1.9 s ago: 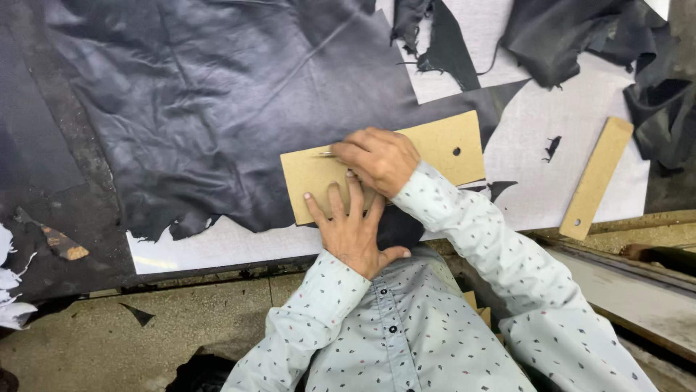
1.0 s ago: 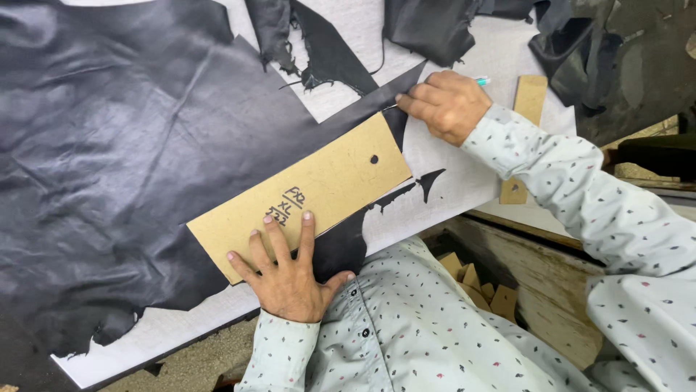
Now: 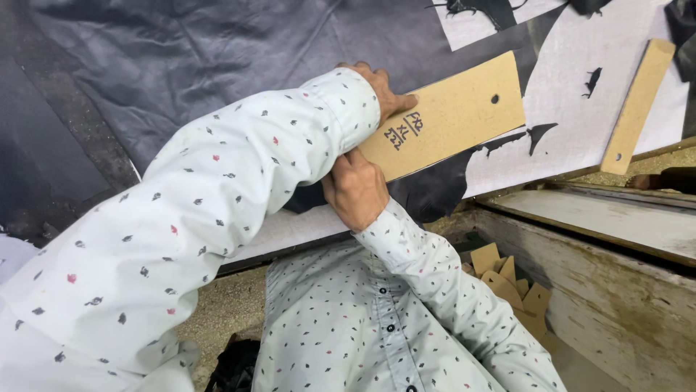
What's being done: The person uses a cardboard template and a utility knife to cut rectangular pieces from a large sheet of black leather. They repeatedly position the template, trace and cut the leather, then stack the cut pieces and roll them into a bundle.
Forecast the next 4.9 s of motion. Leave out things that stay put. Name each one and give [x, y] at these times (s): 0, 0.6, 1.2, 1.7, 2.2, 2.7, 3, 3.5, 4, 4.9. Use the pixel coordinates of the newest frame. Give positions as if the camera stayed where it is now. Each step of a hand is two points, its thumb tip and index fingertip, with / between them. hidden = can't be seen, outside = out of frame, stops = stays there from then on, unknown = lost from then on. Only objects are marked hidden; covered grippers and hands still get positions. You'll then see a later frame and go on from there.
wide labeled cardboard template: [430, 123] [427, 118] [495, 162] [319, 77] [218, 86] [457, 84] outside stops
teal utility knife: [452, 179] [371, 234] [536, 185] [493, 116] [695, 76] [493, 103] [482, 50] [493, 61] [504, 155] [480, 197]
large black leather sheet: [239, 54] [239, 54] [239, 54] [239, 54] [239, 54] [239, 54] [239, 54] [251, 66] [286, 133] [277, 137]
rectangular black leather piece: hidden hidden [424, 112] [416, 122] [641, 34] [584, 73] stops
left hand: [384, 135]/[409, 108] [378, 132]/[412, 94] [398, 229]/[412, 156] [312, 181]/[254, 143] [269, 192]/[189, 182] [352, 214]/[296, 180] [174, 197]/[115, 199] [157, 250]/[145, 264] [265, 311]/[249, 326] [203, 251]/[183, 261]
right hand: [325, 172]/[326, 152] [380, 255]/[377, 233] [518, 171]/[538, 152] [474, 118]/[489, 116] [689, 58]/outside [460, 85]/[459, 71] [450, 43]/[478, 22] [465, 55]/[476, 58] [477, 156]/[485, 146] [473, 215]/[472, 204]

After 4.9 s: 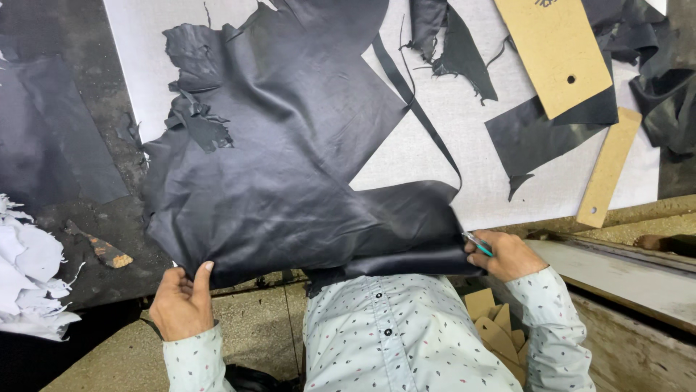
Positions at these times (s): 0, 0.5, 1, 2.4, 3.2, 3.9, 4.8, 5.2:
teal utility knife: [478, 245] [479, 175] [409, 49] [510, 101] hidden hidden [480, 174] [506, 169]
large black leather sheet: [294, 169] [296, 177] [303, 182] [363, 196] [332, 176] [305, 158] [257, 128] [266, 120]
left hand: [208, 266]/[188, 274] [207, 300]/[185, 306] [208, 199]/[189, 197] [258, 141]/[243, 134] [203, 101]/[186, 82] [219, 61]/[177, 43] [212, 218]/[186, 218] [252, 206]/[201, 183]
right hand: [471, 262]/[470, 251] [462, 176]/[471, 168] [402, 55]/[421, 45] [511, 86]/[521, 80] unknown

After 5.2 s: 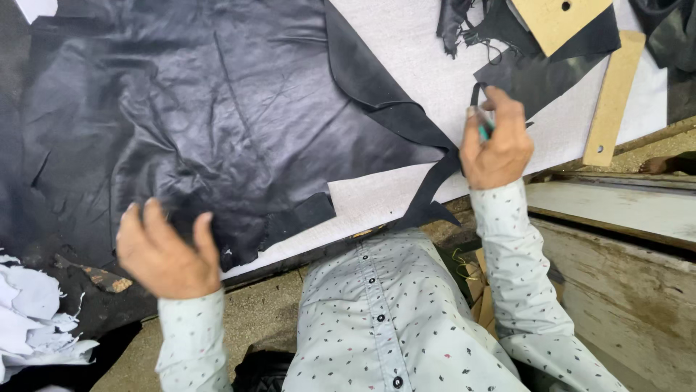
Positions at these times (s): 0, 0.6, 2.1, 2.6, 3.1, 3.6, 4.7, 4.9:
teal utility knife: [481, 127] [458, 127] [500, 156] [507, 157] [516, 193] [480, 249] [453, 186] [473, 80]
large black leather sheet: [217, 120] [248, 135] [265, 149] [269, 141] [280, 147] [277, 194] [272, 189] [294, 180]
left hand: [223, 213]/[163, 200] [274, 248]/[244, 228] [225, 162]/[141, 129] [274, 239]/[189, 207] [180, 244]/[149, 251] [197, 332]/[179, 333] [161, 254]/[120, 247] [261, 197]/[219, 156]
right hand: [462, 115]/[468, 98] [434, 125]/[459, 103] [475, 148]/[483, 148] [478, 144]/[488, 142] [489, 184]/[493, 181] [463, 254]/[468, 252] [431, 181]/[445, 178] [447, 81]/[478, 73]

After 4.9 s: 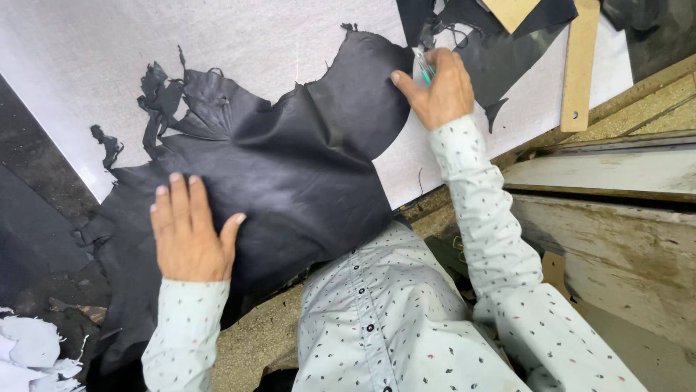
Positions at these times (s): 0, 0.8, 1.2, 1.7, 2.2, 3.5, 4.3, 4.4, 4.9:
wide labeled cardboard template: [511, 11] [511, 11] [511, 11] outside [520, 33] [316, 139] [312, 149] [315, 143] [322, 137]
teal utility knife: [424, 71] [448, 95] outside outside [599, 70] [427, 135] [451, 150] [442, 156] [434, 176]
large black leather sheet: [266, 196] [248, 204] [231, 191] [238, 197] [288, 177] [297, 219] stops
left hand: [237, 217]/[187, 185] [414, 173]/[358, 107] [399, 175]/[361, 112] [438, 174]/[394, 108] [295, 192]/[240, 148] [269, 209]/[225, 168] [270, 211]/[228, 170] [270, 211]/[229, 170] [265, 207]/[231, 173]
right hand: [400, 76]/[428, 63] [431, 91]/[450, 81] [506, 3]/outside [487, 7]/outside [563, 64]/[562, 66] [405, 132]/[417, 115] [443, 142]/[444, 120] [439, 150]/[436, 127] [430, 171]/[418, 155]

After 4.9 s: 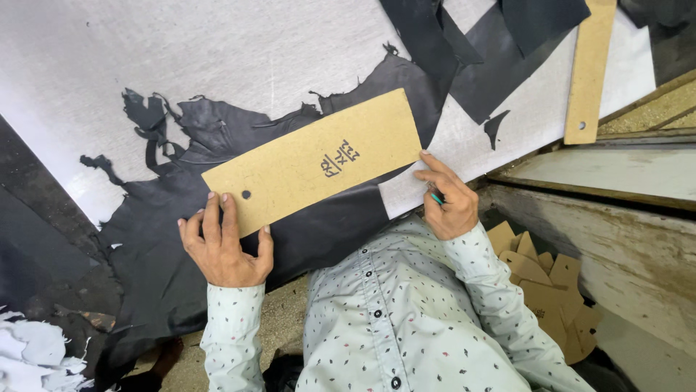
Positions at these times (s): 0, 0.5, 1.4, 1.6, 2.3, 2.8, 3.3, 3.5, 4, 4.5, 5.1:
wide labeled cardboard template: [315, 160] [313, 164] [317, 160] [320, 159] [296, 164] [315, 141] [288, 167] [296, 157] [306, 156] [302, 163] [311, 157]
teal utility knife: [435, 196] [434, 199] [447, 194] [441, 197] [400, 163] [197, 166] [328, 113] [447, 63] [413, 118] [404, 122] [319, 204]
left hand: [262, 229]/[226, 198] [261, 231]/[224, 200] [261, 232]/[229, 202] [263, 229]/[233, 199] [287, 230]/[242, 209] [342, 212]/[278, 175] [339, 212]/[273, 164] [335, 210]/[270, 164] [318, 196]/[276, 165] [312, 193]/[275, 159] [242, 201]/[271, 144]
right hand: [431, 190]/[417, 174] [431, 192]/[423, 191] [444, 190]/[438, 190] [438, 189]/[435, 190] [397, 162]/[395, 148] [229, 163]/[202, 154] [281, 143]/[258, 127] [382, 80]/[366, 71] [409, 118]/[414, 99] [419, 147]/[417, 126] [342, 209]/[335, 200]

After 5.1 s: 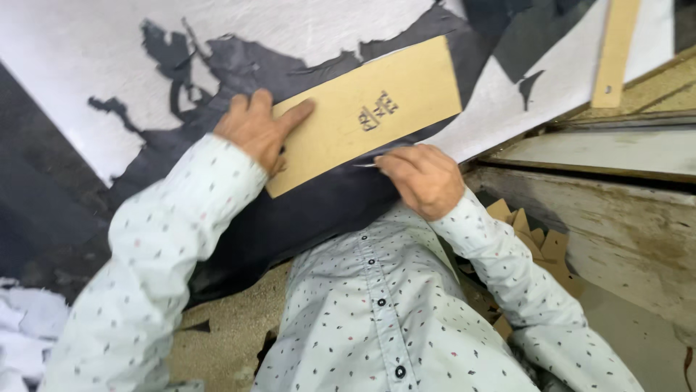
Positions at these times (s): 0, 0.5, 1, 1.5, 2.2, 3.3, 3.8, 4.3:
wide labeled cardboard template: [353, 117] [355, 106] [339, 114] [338, 118] [355, 123] [370, 112] [357, 116] outside
teal utility knife: [368, 164] [350, 162] [524, 80] [473, 138] hidden [350, 201] [411, 168] [422, 161]
left hand: [278, 165]/[310, 102] [276, 155]/[315, 85] [260, 166]/[297, 99] [260, 158]/[296, 100] [304, 106]/[345, 68] [314, 123]/[335, 78] [324, 183]/[315, 99] [202, 112]/[111, 39]
right hand: [392, 170]/[387, 160] [297, 194]/[279, 182] [448, 100]/[442, 94] [462, 136]/[468, 122] [246, 185]/[246, 171] [348, 219]/[352, 197] [399, 167]/[390, 171] [407, 158]/[402, 166]

